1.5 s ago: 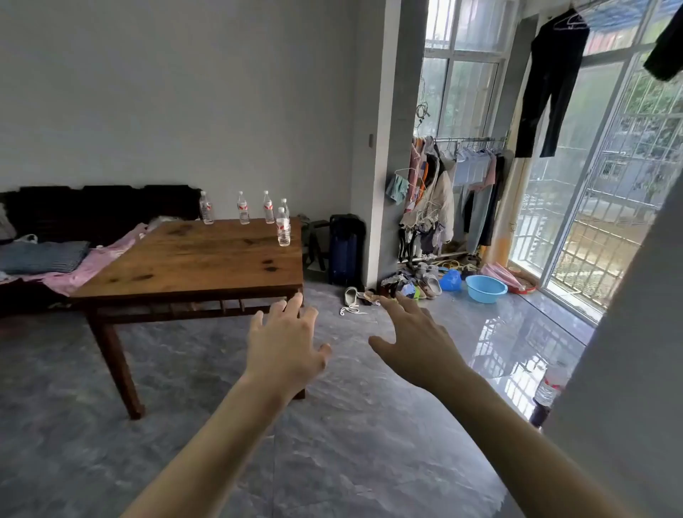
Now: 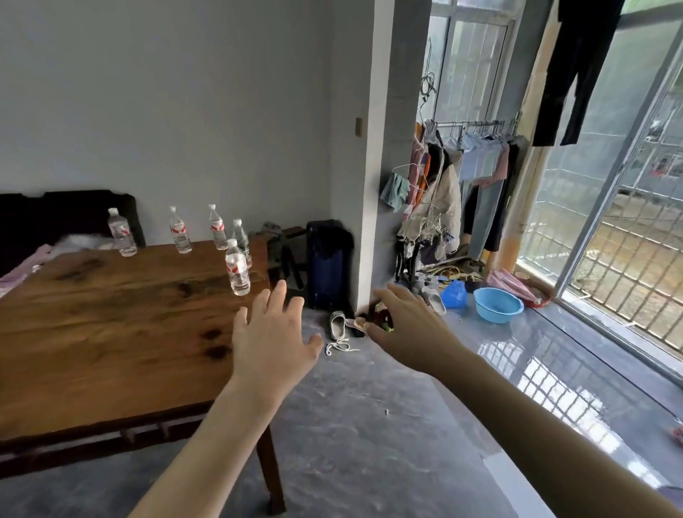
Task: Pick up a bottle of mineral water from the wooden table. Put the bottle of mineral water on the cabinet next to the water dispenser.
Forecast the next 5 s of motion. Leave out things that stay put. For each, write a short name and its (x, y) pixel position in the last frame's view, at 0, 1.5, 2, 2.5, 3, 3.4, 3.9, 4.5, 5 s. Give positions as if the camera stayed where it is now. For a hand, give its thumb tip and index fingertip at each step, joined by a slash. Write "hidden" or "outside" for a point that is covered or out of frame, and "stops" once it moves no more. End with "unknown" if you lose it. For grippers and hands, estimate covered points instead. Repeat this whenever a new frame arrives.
small water bottle with white cap and red-white label: (238, 269) (238, 269) (238, 269) (238, 269) (238, 269) (233, 265) (233, 213) (289, 185) (349, 175)
left hand: (322, 327)/(302, 289) (298, 237)/(287, 229) (285, 239)/(271, 239) (263, 265)/(250, 267) (244, 270)/(216, 268) (245, 266)/(227, 258) (244, 212)/(228, 206) (296, 187)/(287, 178) (352, 177)/(352, 167)
right hand: (367, 322)/(374, 287) (315, 230)/(314, 218) (286, 230)/(278, 225) (261, 257)/(251, 253) (251, 267)/(243, 265) (246, 270)/(240, 273) (253, 239)/(245, 244) (299, 212)/(293, 216) (357, 203)/(350, 207)

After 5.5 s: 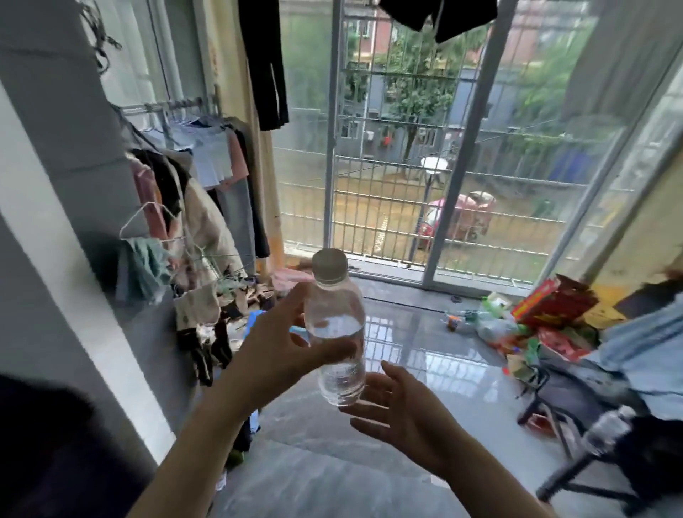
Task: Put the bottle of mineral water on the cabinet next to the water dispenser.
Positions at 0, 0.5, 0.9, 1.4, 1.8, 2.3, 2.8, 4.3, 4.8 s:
small water bottle with white cap and red-white label: (335, 329) outside outside hidden hidden hidden hidden hidden hidden
left hand: (364, 352)/(341, 296) outside outside unknown
right hand: (382, 367)/(355, 383) outside/(655, 465) outside unknown

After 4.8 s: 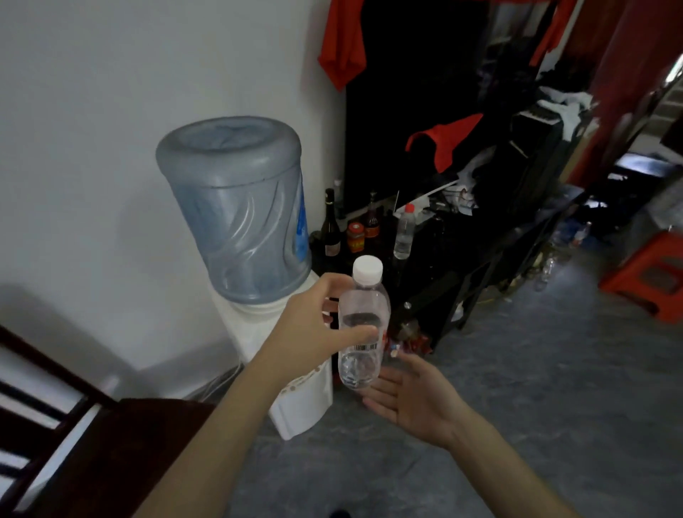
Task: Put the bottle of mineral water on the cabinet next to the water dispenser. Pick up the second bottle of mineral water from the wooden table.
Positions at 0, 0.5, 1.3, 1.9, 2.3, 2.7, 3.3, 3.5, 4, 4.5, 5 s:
small water bottle with white cap and red-white label: (363, 325) (363, 257) (374, 234) (379, 236) (382, 236) (379, 240) (379, 240) (379, 240) (379, 240) hidden hidden
left hand: (376, 332)/(361, 285) (374, 265)/(364, 234) (382, 240)/(371, 227) (384, 243)/(373, 233) (387, 246)/(371, 231) (371, 239)/(361, 226) (355, 236)/(344, 220) (342, 239)/(326, 226) (289, 323)/(256, 298) unknown
right hand: (392, 356)/(363, 374) (376, 286)/(358, 306) (383, 256)/(371, 269) (385, 254)/(382, 252) (388, 254)/(384, 252) (390, 247)/(390, 249) (373, 236)/(373, 221) (365, 236)/(362, 221) (304, 291)/(295, 267) outside unknown

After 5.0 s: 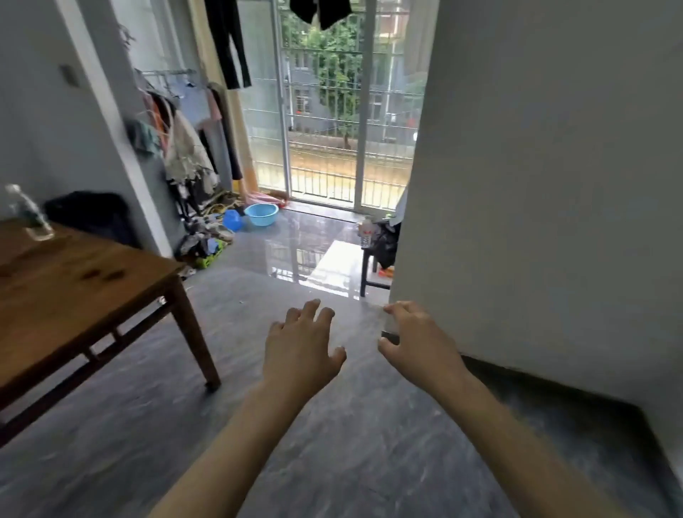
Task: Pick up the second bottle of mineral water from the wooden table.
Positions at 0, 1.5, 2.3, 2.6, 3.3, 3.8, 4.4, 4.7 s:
left hand: (347, 343)/(332, 307) (199, 292)/(179, 265) (239, 199)/(225, 184) (221, 175)/(207, 162) (217, 159)/(206, 154) (190, 159)/(176, 161) (135, 163)/(119, 165) (117, 170)/(101, 174)
right hand: (380, 336)/(384, 303) (229, 272)/(239, 248) (258, 197)/(259, 185) (241, 171)/(241, 160) (228, 154)/(224, 145) (195, 156)/(186, 153) (144, 157)/(130, 154) (123, 164)/(109, 163)

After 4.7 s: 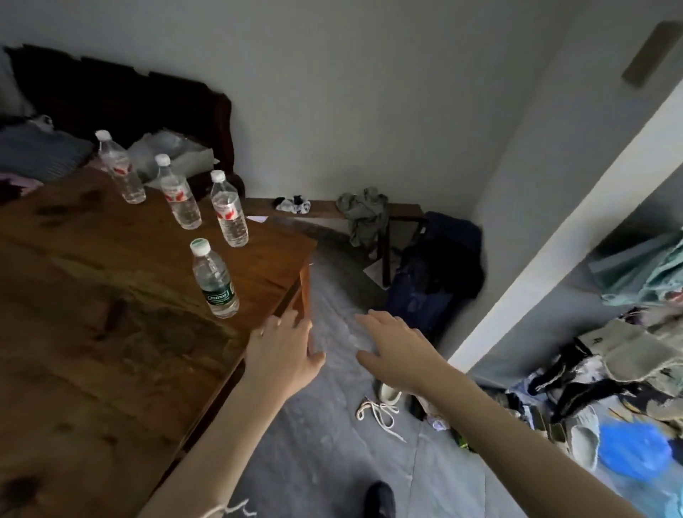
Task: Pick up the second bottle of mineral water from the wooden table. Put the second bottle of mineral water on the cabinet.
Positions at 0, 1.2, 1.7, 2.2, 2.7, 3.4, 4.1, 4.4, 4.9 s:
small water bottle with green label: (215, 280) (215, 280) (210, 274) (203, 248) (261, 210) (384, 188) (623, 493) outside hidden
left hand: (329, 348)/(311, 319) (217, 286)/(187, 271) (226, 281)/(206, 260) (222, 244)/(196, 234) (276, 218)/(258, 197) (387, 200)/(397, 173) outside unknown
right hand: (358, 349)/(355, 311) (238, 279)/(230, 264) (237, 282)/(228, 273) (236, 264)/(234, 272) (283, 235)/(275, 256) (402, 236)/(390, 239) outside outside unknown

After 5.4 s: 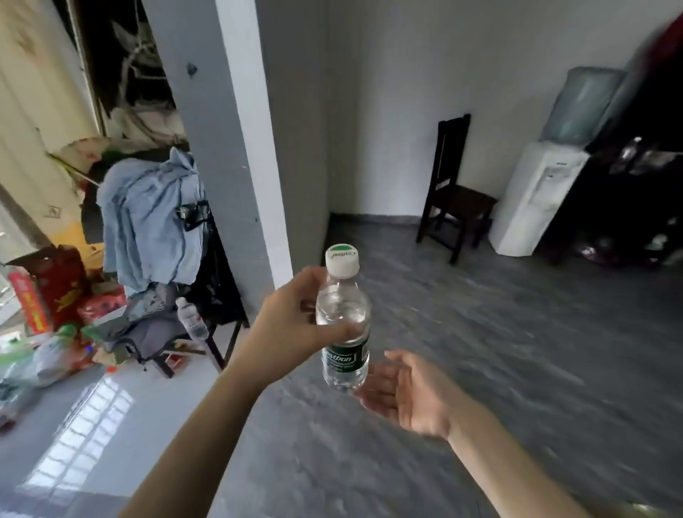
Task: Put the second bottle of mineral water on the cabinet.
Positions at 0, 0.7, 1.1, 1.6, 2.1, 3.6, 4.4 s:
small water bottle with green label: (344, 319) (459, 222) (462, 162) (505, 141) (571, 123) (613, 100) (629, 104)
left hand: (354, 333)/(343, 293) (472, 226)/(464, 198) (471, 167)/(470, 143) (511, 144)/(514, 125) (578, 126)/(582, 110) (619, 101)/(623, 92) (633, 106)/(636, 96)
right hand: (381, 359)/(353, 373) (470, 273)/(442, 284) (471, 213)/(450, 220) (511, 188)/(492, 194) (568, 165)/(549, 171) (606, 134)/(592, 138) (621, 134)/(610, 135)

